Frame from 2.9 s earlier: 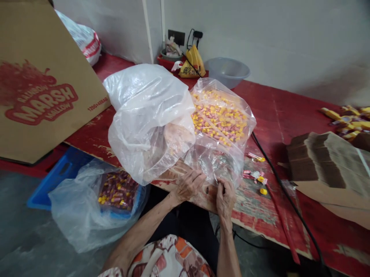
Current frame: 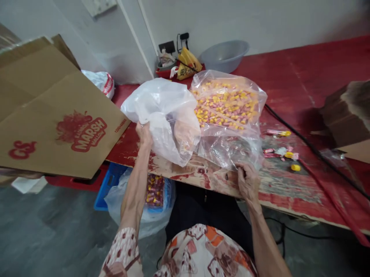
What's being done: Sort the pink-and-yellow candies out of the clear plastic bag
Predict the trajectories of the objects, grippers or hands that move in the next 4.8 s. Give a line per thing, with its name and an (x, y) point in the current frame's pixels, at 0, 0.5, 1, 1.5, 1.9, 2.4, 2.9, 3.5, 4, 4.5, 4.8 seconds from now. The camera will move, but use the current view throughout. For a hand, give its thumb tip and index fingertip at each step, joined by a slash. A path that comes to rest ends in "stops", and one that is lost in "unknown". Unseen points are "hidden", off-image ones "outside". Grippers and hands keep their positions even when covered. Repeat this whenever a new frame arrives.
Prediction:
white translucent plastic bag: (163, 117) (162, 120) (161, 118) (158, 122) (157, 124) (157, 122) (166, 115) stops
clear bag of pink-and-yellow candies: (227, 112) (227, 112) (227, 112) (227, 112) (227, 112) (227, 112) (229, 105) (228, 106) (228, 106) (232, 105) (233, 103)
left hand: (148, 122)/(147, 119) (144, 130)/(141, 127) (132, 129)/(130, 128) (171, 143)/(172, 137) (172, 146)/(175, 144) (172, 144)/(174, 144) (203, 134)/(198, 122) (181, 129)/(182, 130) (185, 144)/(179, 146) (188, 125)/(185, 134) (196, 96)/(196, 105)
right hand: (239, 167)/(233, 166) (239, 167)/(233, 166) (240, 167)/(233, 166) (240, 167)/(233, 166) (253, 163)/(247, 157) (239, 134)/(250, 128) (243, 131)/(242, 132) (243, 128)/(241, 131) stops

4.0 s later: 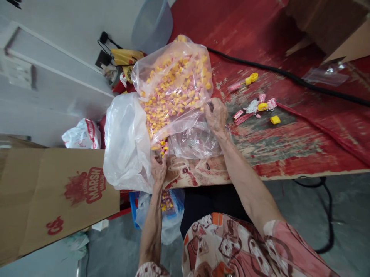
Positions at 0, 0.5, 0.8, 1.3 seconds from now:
left hand: (162, 152)/(160, 156) (148, 139)/(152, 148) (127, 115)/(133, 123) (147, 135)/(150, 146)

